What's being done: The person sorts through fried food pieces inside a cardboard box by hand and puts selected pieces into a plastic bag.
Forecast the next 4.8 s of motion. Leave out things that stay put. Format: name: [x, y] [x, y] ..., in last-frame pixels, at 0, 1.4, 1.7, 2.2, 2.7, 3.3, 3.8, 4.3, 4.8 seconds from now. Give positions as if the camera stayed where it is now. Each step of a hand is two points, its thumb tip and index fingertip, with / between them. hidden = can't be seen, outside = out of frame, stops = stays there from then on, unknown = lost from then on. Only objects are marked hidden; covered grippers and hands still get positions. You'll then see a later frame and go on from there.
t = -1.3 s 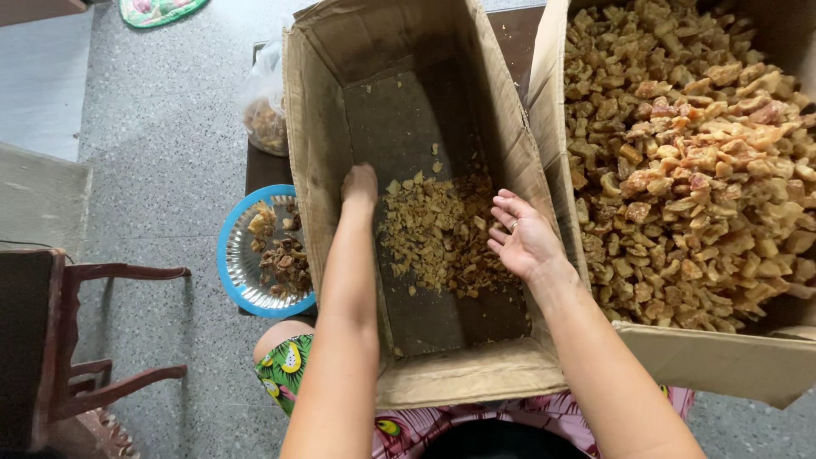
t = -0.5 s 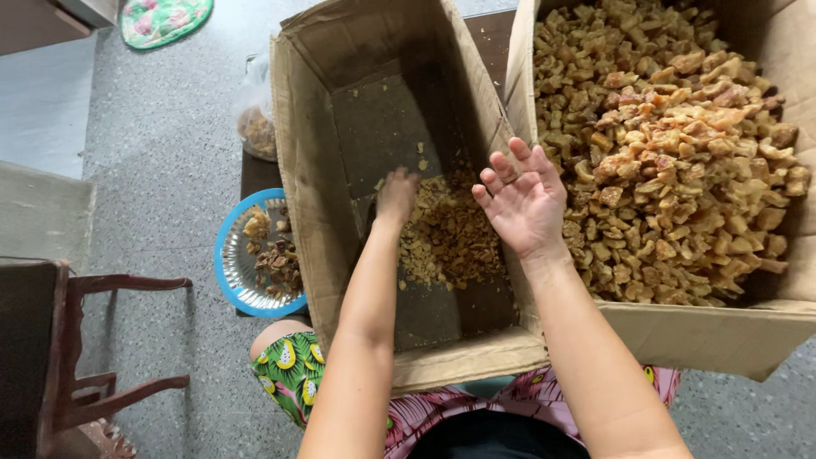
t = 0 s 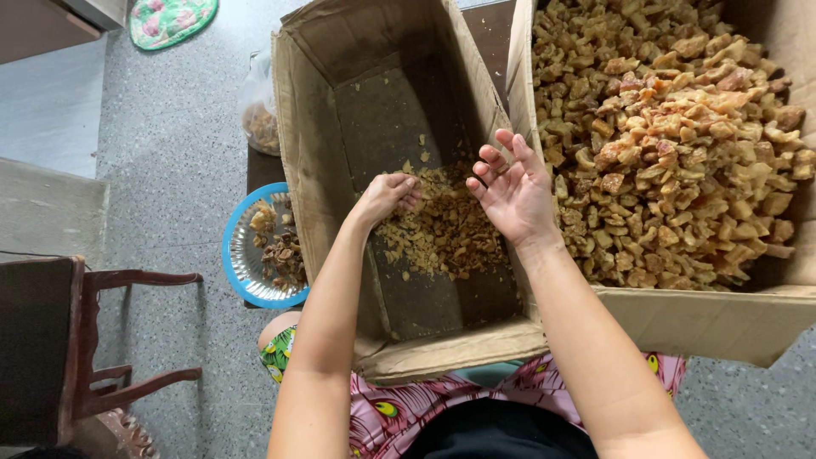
small golden fried piece: hidden hidden hidden [427, 210] [440, 192] [525, 150] hidden hidden hidden
left hand: [412, 180]/[420, 185] [427, 230]/[428, 224] [427, 261]/[411, 263] [421, 216]/[423, 216] [432, 201]/[434, 188] [404, 225]/[398, 209] [411, 284]/[389, 285] [371, 211]/[359, 207] [395, 214]/[393, 208]
right hand: [522, 138]/[503, 136] [536, 140]/[515, 136] [534, 141]/[513, 137] [477, 164]/[470, 154] [451, 186]/[448, 186] [542, 142]/[530, 133] [503, 156]/[496, 148] [485, 165]/[478, 156] [477, 167]/[471, 158]

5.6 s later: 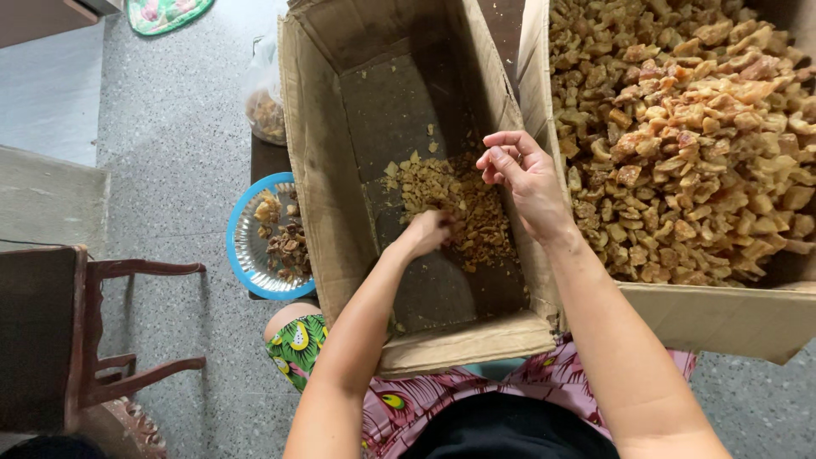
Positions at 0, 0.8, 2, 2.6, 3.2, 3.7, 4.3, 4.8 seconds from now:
pile of small fried crumbs: [453, 207] [451, 202] [445, 198] [444, 196] [445, 197] [447, 197] [451, 197] [441, 194]
left hand: [453, 234]/[456, 231] [518, 287]/[525, 286] [509, 237]/[513, 234] [510, 230]/[496, 206] [476, 205]/[469, 213] [433, 194]/[448, 188] [439, 195]/[451, 187] [495, 186]/[485, 145]
right hand: [494, 151]/[488, 143] [487, 153]/[481, 146] [488, 150]/[481, 145] [489, 153]/[483, 146] [488, 153]/[481, 146] [556, 132]/[553, 121] [534, 137]/[533, 124] [538, 136]/[539, 121]

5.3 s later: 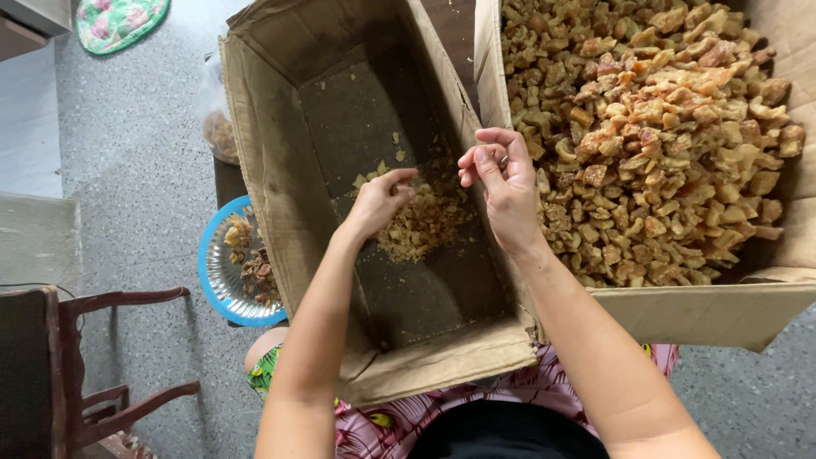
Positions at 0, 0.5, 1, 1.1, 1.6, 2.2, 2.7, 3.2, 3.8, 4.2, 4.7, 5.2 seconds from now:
left hand: [408, 196]/[410, 175] [407, 200]/[405, 193] [417, 206]/[415, 196] [409, 193]/[409, 189] [426, 150]/[425, 120] [391, 211]/[402, 201] [390, 204]/[389, 179] [376, 195]/[381, 188] [377, 205]/[397, 183] [368, 192]/[382, 168] [406, 166]/[412, 159] [426, 172]/[425, 168]
right hand: [481, 152]/[480, 137] [527, 142]/[530, 131] [523, 142]/[528, 130] [522, 142]/[528, 130] [575, 111]/[558, 110] [440, 172]/[438, 155] [430, 243]/[409, 214] [427, 197]/[433, 199] [449, 202]/[435, 194] [438, 169]/[442, 159] [430, 291]/[433, 290] [447, 223]/[438, 221]

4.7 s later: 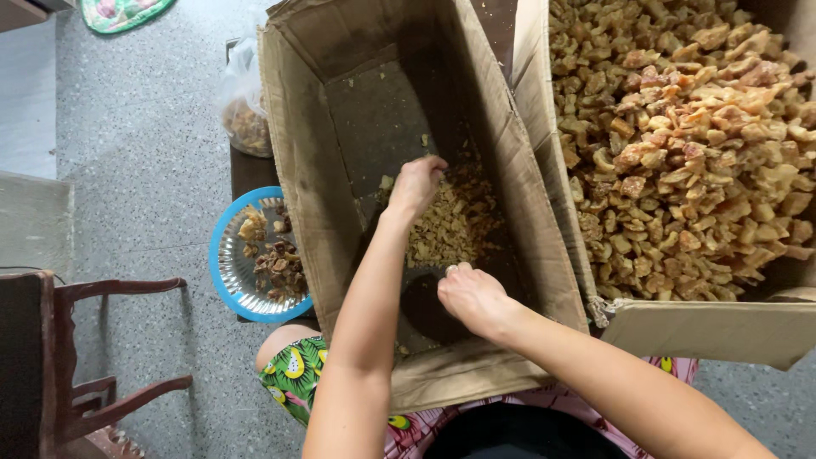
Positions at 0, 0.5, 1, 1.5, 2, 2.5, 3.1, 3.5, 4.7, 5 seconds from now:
left hand: [436, 169]/[442, 162] [454, 175]/[453, 172] [438, 197]/[447, 189] [428, 240]/[438, 217] [409, 202]/[417, 194] [409, 218]/[423, 196] [414, 212]/[432, 188] [445, 246]/[462, 221] [418, 226]/[423, 209] [388, 216]/[411, 189]
right hand: [456, 295]/[458, 295] [480, 228]/[470, 226] [467, 206]/[456, 192] [483, 189]/[484, 183] [498, 174]/[490, 166] [495, 178]/[489, 172] [495, 182]/[490, 174] [494, 184]/[487, 177] [503, 232]/[488, 235] [503, 235]/[488, 236]

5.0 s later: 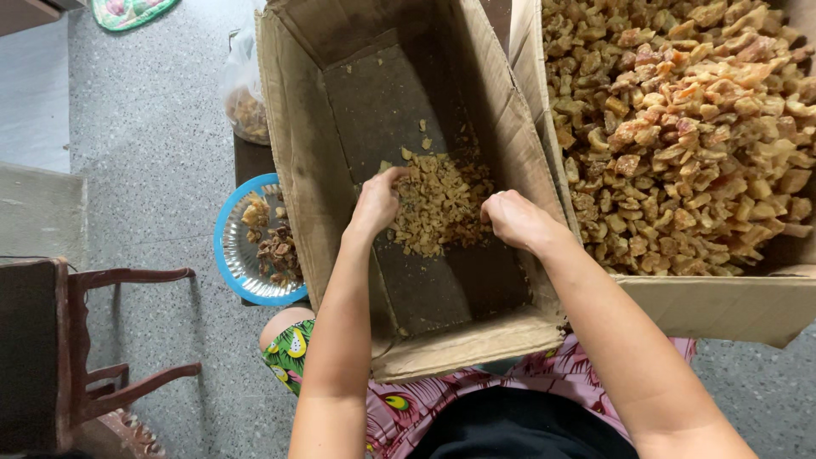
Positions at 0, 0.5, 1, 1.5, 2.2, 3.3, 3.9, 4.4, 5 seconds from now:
small golden fried piece: hidden hidden hidden hidden hidden hidden hidden [440, 187] [512, 154]
left hand: [388, 198]/[411, 171] [427, 223]/[457, 196] [411, 208]/[441, 183] [410, 181]/[419, 168] [436, 186]/[433, 183] [445, 167]/[451, 141] [404, 188]/[409, 187] [435, 190]/[434, 184] [437, 255]/[432, 200]
right hand: [501, 215]/[487, 217] [501, 213]/[481, 204] [501, 211]/[481, 205] [501, 210]/[480, 205] [501, 199]/[482, 192] [459, 180]/[453, 165] [629, 106]/[618, 105] [447, 194]/[441, 182] [494, 148]/[487, 139]

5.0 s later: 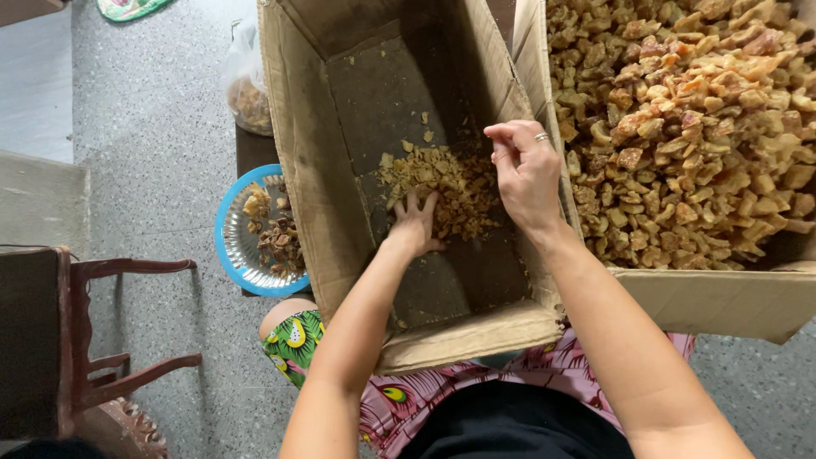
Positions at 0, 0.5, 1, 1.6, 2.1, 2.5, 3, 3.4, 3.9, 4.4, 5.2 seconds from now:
small golden fried piece: [514, 146] [585, 114] [570, 110] [591, 112] hidden hidden hidden hidden hidden hidden hidden
left hand: [439, 249]/[434, 194] [418, 182]/[425, 166] [454, 209]/[469, 202] [452, 230]/[450, 225] [437, 206]/[441, 207] [432, 199]/[441, 199] [431, 198]/[438, 209] [484, 110]/[483, 100] [480, 192]/[477, 159] [417, 202]/[414, 198] [399, 210]/[398, 204]
right hand: [496, 139]/[489, 130] [596, 115]/[597, 100] [580, 113]/[579, 103] [592, 111]/[601, 99] [553, 125]/[560, 110] [547, 132]/[548, 118] [537, 134]/[534, 121] [528, 139]/[522, 125] [541, 134]/[537, 115] stops

